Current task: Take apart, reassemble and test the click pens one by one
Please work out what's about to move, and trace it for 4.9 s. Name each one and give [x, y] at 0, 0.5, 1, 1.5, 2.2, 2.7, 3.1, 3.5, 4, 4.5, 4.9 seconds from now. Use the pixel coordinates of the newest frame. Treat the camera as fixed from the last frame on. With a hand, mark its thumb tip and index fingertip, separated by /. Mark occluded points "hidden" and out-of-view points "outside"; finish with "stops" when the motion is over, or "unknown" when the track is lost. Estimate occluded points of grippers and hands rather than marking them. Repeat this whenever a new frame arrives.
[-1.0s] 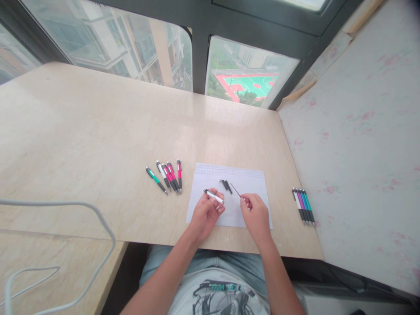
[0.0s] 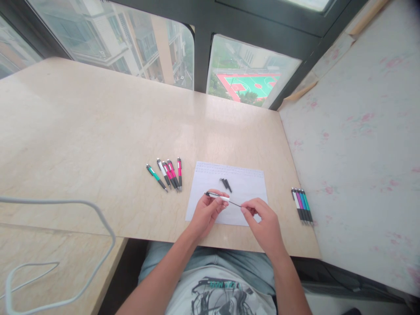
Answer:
thin ink refill: [237, 205] [237, 204] [234, 199] [236, 200] [236, 197] [236, 198] [233, 195] [233, 196] [234, 196] hidden hidden
black pen barrel tube: [229, 186] [229, 186] [229, 186] [229, 186] [229, 186] [229, 186] [229, 186] [231, 184] [254, 200] [238, 199] [233, 200]
right hand: [245, 208]/[242, 211] [242, 205]/[241, 212] [234, 193]/[232, 188] [231, 192]/[231, 188] [251, 200]/[250, 198] [243, 200]/[243, 199] [236, 196]/[237, 191] [237, 189]/[236, 190] [263, 204]/[263, 200] [247, 202]/[246, 200] [241, 201]/[240, 205]

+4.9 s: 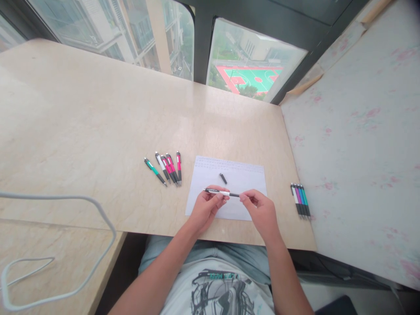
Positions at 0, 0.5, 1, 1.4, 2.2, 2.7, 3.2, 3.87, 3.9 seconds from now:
black rubber pen grip: [224, 179] [224, 179] [224, 179] [224, 179] [224, 179] [235, 182] [253, 198] [235, 195] [234, 195]
right hand: [241, 196]/[240, 200] [245, 195]/[241, 208] [241, 198]/[238, 196] [240, 200]/[239, 202] [240, 185]/[234, 191] [237, 186]/[235, 185] [260, 197]/[256, 197] [248, 189]/[242, 186] [250, 187]/[243, 185]

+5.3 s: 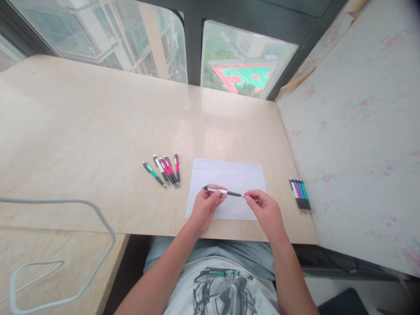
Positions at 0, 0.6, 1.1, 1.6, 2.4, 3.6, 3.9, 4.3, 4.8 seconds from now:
white click pen: [222, 192] [222, 192] [224, 195] [225, 194] [225, 195] [223, 200] [239, 192] [242, 193] [242, 195]
black rubber pen grip: [234, 194] [233, 194] [236, 198] [237, 197] [236, 199] [229, 214] [235, 204] stops
silver pen tip cone: [244, 196] [243, 196] [244, 201] [245, 198] hidden [233, 222] [232, 213] stops
left hand: [222, 192]/[222, 190] [221, 192]/[221, 190] [224, 195]/[224, 193] [224, 195]/[223, 192] [224, 195]/[224, 191] [223, 199]/[223, 198] [224, 197]/[226, 197] [227, 198]/[227, 198] [223, 194]/[224, 194]
right hand: [247, 197]/[244, 197] [244, 197]/[242, 197] [246, 199]/[243, 207] [246, 201]/[244, 197] [245, 202]/[244, 212] [229, 208]/[227, 192] [239, 198]/[245, 180] [242, 199]/[257, 174] [242, 201]/[254, 177]

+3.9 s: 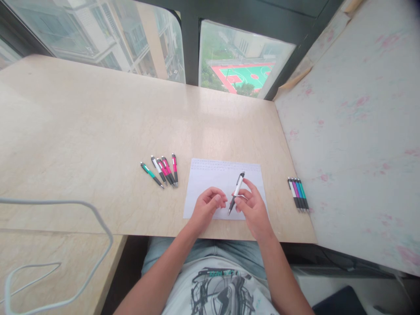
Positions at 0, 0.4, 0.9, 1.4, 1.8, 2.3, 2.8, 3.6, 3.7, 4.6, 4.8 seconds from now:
white click pen: [237, 192] [240, 193] [240, 195] [241, 193] [243, 192] [244, 192] [247, 191] [256, 189] [259, 189] [244, 173] [243, 173]
black rubber pen grip: [232, 204] [232, 204] [232, 206] [234, 201] [235, 200] [237, 199] [238, 198] [244, 194] [246, 193] hidden hidden
silver pen tip cone: [229, 213] [226, 212] [227, 214] [228, 209] [230, 206] [230, 205] [232, 202] [237, 196] [239, 195] hidden hidden
right hand: [236, 198]/[243, 179] [239, 199]/[255, 174] [239, 201]/[251, 177] [241, 197]/[255, 176] [242, 197]/[256, 178] [243, 196]/[258, 178] [245, 195]/[261, 179] [249, 188]/[251, 185] [250, 185]/[252, 191] [232, 165]/[234, 176] [232, 165]/[233, 176]

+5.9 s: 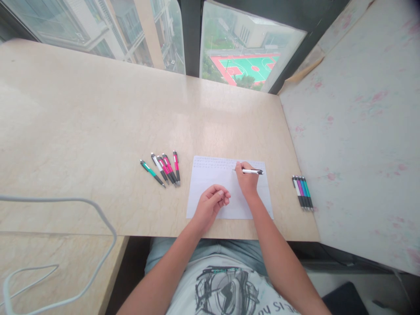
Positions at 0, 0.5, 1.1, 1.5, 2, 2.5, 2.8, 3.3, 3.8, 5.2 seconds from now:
white click pen: [249, 171] [257, 171] [246, 190] [249, 193] [246, 190] [240, 191] [244, 188] [292, 188] [293, 189] [298, 193]
black rubber pen grip: hidden [248, 166] [242, 201] [244, 205] hidden hidden hidden hidden hidden [300, 202]
left hand: [224, 192]/[227, 194] [224, 192]/[226, 194] [225, 192]/[226, 193] [225, 192]/[226, 193] [225, 192]/[226, 192] [225, 192]/[226, 193] [225, 192]/[227, 192] [225, 192]/[227, 192] [225, 192]/[227, 192] [157, 172]/[147, 169]
right hand: [239, 163]/[241, 174] [244, 164]/[240, 166] [241, 200]/[256, 172] [244, 200]/[256, 174] [242, 195]/[244, 191] [242, 198]/[243, 196] [250, 197]/[248, 197] [298, 196]/[297, 195] [296, 196]/[296, 196] [265, 192]/[260, 191]

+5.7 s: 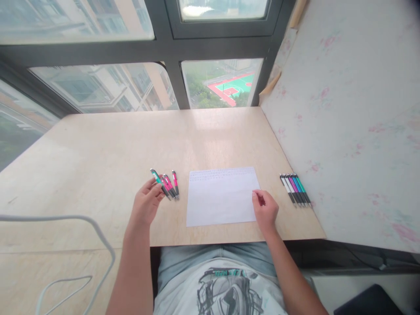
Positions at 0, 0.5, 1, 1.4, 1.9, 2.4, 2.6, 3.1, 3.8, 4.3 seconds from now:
green click pen: [159, 183] [212, 196] [217, 208] [220, 211] [219, 215] [213, 213] [213, 215] [211, 214] [211, 208] [211, 209]
left hand: [163, 186]/[162, 178] [214, 199]/[211, 194] [214, 207]/[219, 205] [216, 211]/[222, 207] [214, 209]/[221, 225] [213, 211]/[219, 210] [218, 212]/[222, 210] [216, 210]/[221, 211] [215, 207]/[220, 204] [215, 207]/[219, 204]
right hand: [255, 195]/[253, 195] [260, 196]/[253, 195] [236, 200]/[232, 215] [231, 200]/[228, 218] [227, 206]/[229, 224] [235, 204]/[238, 220] [234, 204]/[235, 222] [229, 211]/[229, 222] [230, 206]/[230, 211] [229, 208]/[229, 207]

